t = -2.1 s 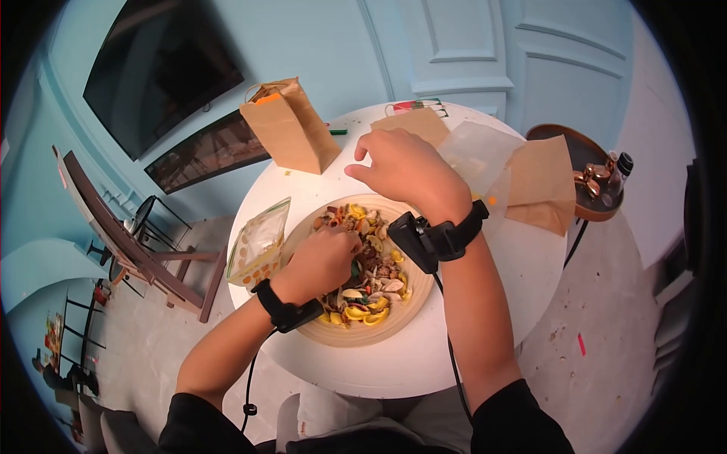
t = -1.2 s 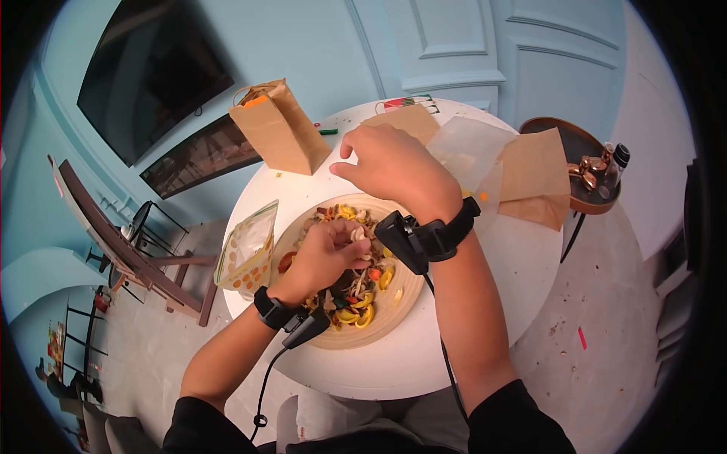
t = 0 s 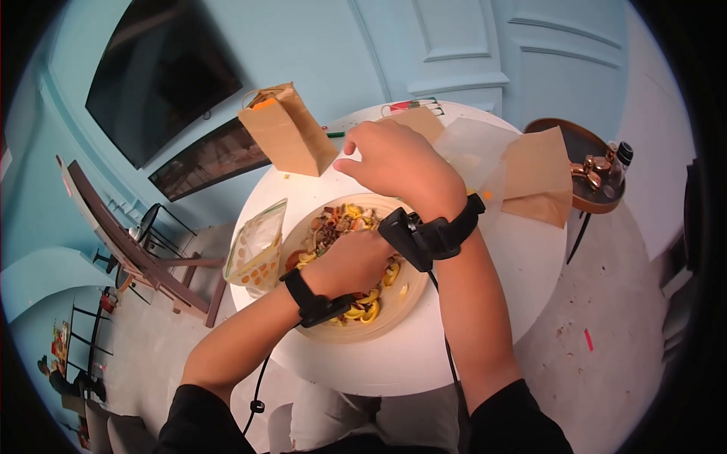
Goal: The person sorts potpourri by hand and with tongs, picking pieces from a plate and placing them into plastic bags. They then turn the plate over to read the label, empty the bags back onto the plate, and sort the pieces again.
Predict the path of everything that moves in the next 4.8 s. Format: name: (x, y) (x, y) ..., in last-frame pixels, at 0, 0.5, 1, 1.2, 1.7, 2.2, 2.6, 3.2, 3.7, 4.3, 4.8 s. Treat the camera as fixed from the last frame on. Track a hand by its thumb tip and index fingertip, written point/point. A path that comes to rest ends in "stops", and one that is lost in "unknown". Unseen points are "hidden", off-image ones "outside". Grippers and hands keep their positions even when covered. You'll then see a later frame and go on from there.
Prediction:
left hand: (379, 263)/(395, 253) (373, 262)/(383, 259) (367, 258)/(369, 254) (375, 269)/(374, 268) (363, 246)/(357, 241) (369, 252)/(361, 251) (328, 235)/(328, 231) (252, 235)/(256, 225) (334, 303)/(338, 282) (356, 271)/(352, 251) (367, 286)/(367, 278)
right hand: (345, 165)/(362, 157) (339, 174)/(354, 162) (337, 179)/(353, 175) (334, 178)/(349, 172) (337, 176)/(351, 171) (335, 178)/(350, 167) (336, 175)/(352, 164) (340, 173)/(355, 164) (337, 176)/(350, 167) (339, 173)/(358, 171) (340, 173)/(358, 170)

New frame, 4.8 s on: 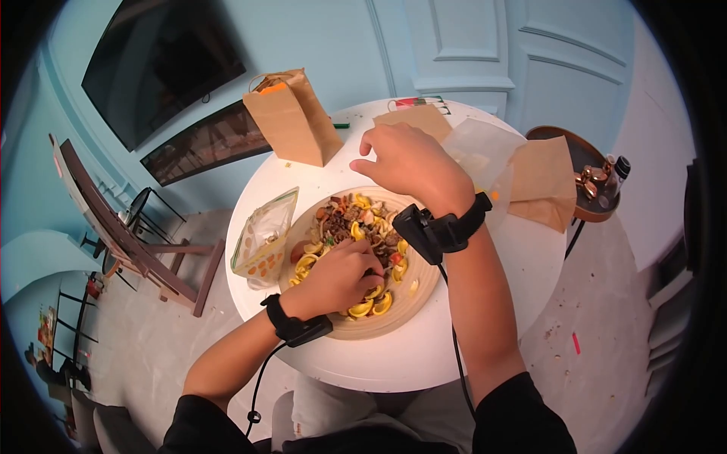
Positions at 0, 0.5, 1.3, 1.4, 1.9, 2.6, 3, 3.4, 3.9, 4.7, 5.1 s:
small tan potpourri piece: hidden hidden hidden hidden hidden hidden hidden hidden (390, 209) (306, 188) hidden
left hand: (378, 281)/(378, 272) (364, 265)/(374, 259) (363, 258)/(364, 255) (361, 252)/(362, 249) (257, 224)/(257, 209) (361, 224)/(360, 222) (363, 220)/(359, 219) (373, 209)/(365, 207) (395, 223)/(389, 217) (305, 192)/(301, 185) (302, 217)/(307, 202)
right hand: (360, 164)/(377, 162) (360, 166)/(375, 160) (359, 166)/(374, 160) (358, 168)/(373, 158) (360, 166)/(374, 162) (361, 162)/(377, 152) (369, 154)/(384, 150) stops

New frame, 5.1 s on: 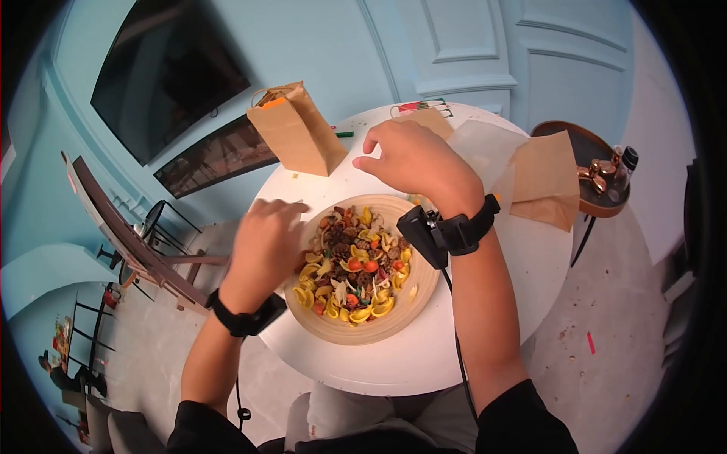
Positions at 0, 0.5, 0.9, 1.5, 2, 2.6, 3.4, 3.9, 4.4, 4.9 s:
left hand: (301, 228)/(305, 213) (384, 233)/(378, 227) (379, 214)/(379, 214) (285, 228)/(286, 214) (360, 230)/(355, 226) (367, 223)/(361, 216) (380, 252)/(367, 236) (368, 231)/(374, 223) (379, 224)/(379, 225) (376, 231)/(381, 221)

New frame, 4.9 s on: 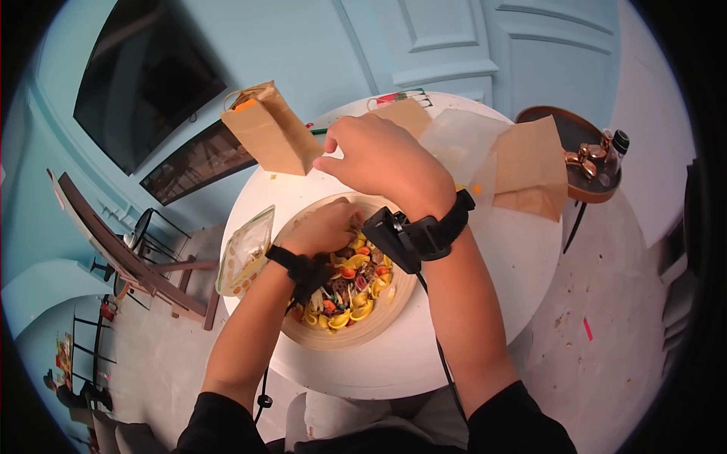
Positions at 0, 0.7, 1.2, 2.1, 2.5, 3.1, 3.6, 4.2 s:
left hand: (353, 231)/(358, 221) (329, 194)/(336, 201) (249, 225)/(248, 221) (325, 225)/(323, 216) (330, 235)/(333, 223) (335, 230)/(341, 223) (346, 265)/(347, 252) (345, 253)/(340, 245)

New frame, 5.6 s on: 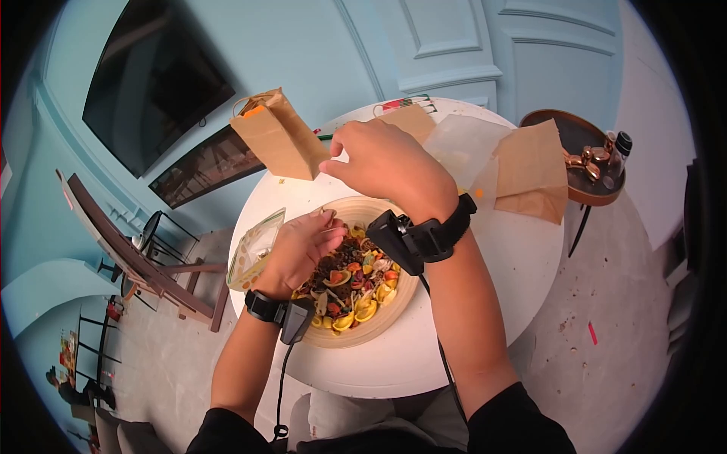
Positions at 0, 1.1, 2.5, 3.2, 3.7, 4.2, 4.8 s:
clear zip bag with yellow print: (253, 250) (253, 250) (253, 250) (221, 265) (208, 268) (193, 255) (199, 247)
left hand: (330, 216)/(336, 216) (352, 236)/(350, 235) (263, 246)/(262, 231) (251, 309)/(244, 297) (235, 297)/(226, 285) (214, 277)/(207, 272) (218, 268)/(211, 265)
right hand: (333, 167)/(349, 160) (334, 167)/(350, 160) (331, 166)/(351, 166) (321, 201)/(335, 187) (308, 249)/(315, 236) (310, 254)/(309, 246) (324, 233)/(325, 226)

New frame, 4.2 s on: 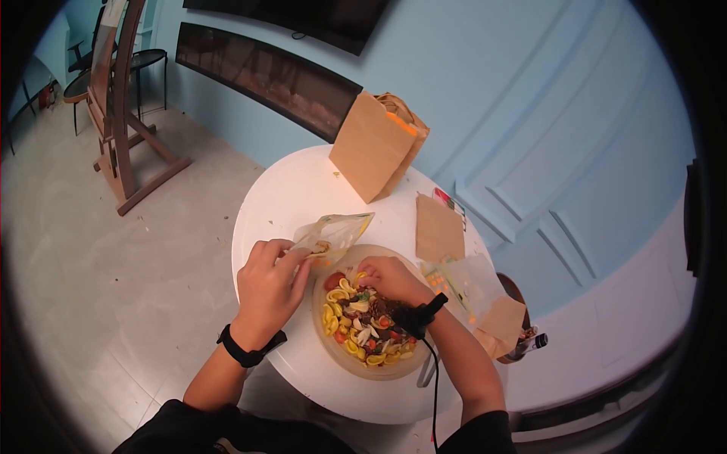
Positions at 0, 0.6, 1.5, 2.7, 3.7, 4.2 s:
clear zip bag with yellow print: (327, 238) (332, 234) (330, 245) (328, 251) (329, 257) (332, 260)
yellowish potpourri piece: hidden hidden hidden hidden (377, 277) (379, 257)
left hand: (305, 262)/(305, 254) (321, 260)/(313, 249) (326, 277)/(323, 265) (331, 287)/(323, 255) (335, 297)/(324, 260) (343, 300)/(335, 265)
right hand: (362, 282)/(361, 272) (382, 274)/(382, 266) (399, 263)/(391, 261) (388, 258)/(386, 252) (379, 280)/(380, 278) (387, 265)/(385, 257)

